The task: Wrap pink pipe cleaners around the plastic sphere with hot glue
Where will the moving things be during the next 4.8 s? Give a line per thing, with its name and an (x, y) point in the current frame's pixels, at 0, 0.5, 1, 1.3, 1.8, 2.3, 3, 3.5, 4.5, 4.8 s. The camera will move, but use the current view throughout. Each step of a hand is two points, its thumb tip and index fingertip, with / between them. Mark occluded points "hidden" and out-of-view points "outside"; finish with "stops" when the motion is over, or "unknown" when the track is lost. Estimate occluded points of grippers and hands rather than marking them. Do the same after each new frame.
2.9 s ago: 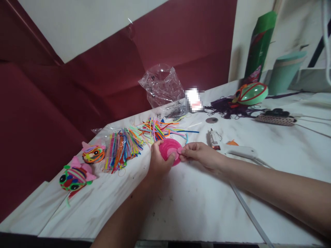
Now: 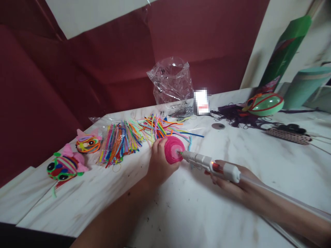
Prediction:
right hand: (212, 175)/(210, 178) (213, 175)/(210, 177) (213, 175)/(210, 177) (213, 176)/(211, 178) (213, 177)/(211, 178) (213, 177)/(214, 183) (213, 176)/(212, 179) (215, 177)/(213, 179) (215, 177)/(216, 182) (214, 175)/(212, 179)

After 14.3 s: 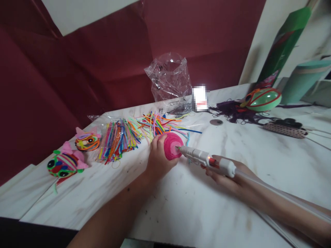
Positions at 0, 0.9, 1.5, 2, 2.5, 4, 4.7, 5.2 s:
white hot glue gun: (208, 159) (209, 159) (209, 161) (208, 159) (210, 160) (226, 149) (222, 153) (222, 153)
small pink pipe cleaner coil: hidden hidden hidden hidden hidden (195, 158) (194, 157) (193, 149)
right hand: (208, 170)/(206, 171) (210, 169)/(207, 172) (209, 170)/(206, 172) (209, 169)/(207, 171) (208, 171)/(205, 172) (229, 158)/(230, 156) (196, 155)/(195, 161) (190, 151)/(193, 155)

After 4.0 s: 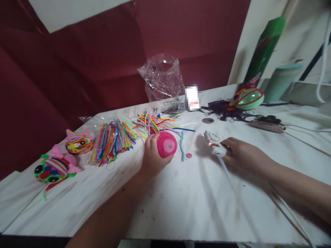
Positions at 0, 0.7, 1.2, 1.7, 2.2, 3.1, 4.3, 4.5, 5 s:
small pink pipe cleaner coil: (189, 156) (188, 155) (186, 148) (174, 145) (171, 146) stops
right hand: (220, 154)/(221, 153) (190, 152)/(189, 159) (184, 149)/(187, 153) (173, 145)/(180, 149) (171, 146)/(176, 149) (170, 147)/(175, 149) (172, 146)/(176, 149) stops

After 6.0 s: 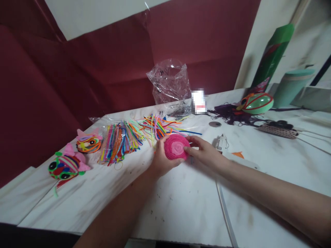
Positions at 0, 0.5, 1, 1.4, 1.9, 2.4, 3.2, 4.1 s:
small pink pipe cleaner coil: (177, 148) (178, 151) (178, 154) (178, 156) (178, 155) (176, 152) (177, 152) (177, 158)
left hand: (182, 157)/(168, 137) (181, 151)/(168, 138) (180, 154)/(169, 138) (180, 154)/(170, 138) (180, 155)/(170, 138) (177, 149)/(168, 137) (178, 149)/(168, 137) (181, 158)/(168, 135)
right hand: (183, 146)/(182, 141) (185, 151)/(183, 142) (188, 151)/(184, 144) (187, 151)/(185, 144) (187, 151)/(185, 145) (184, 156)/(183, 143) (186, 155)/(183, 144) (187, 147)/(187, 148)

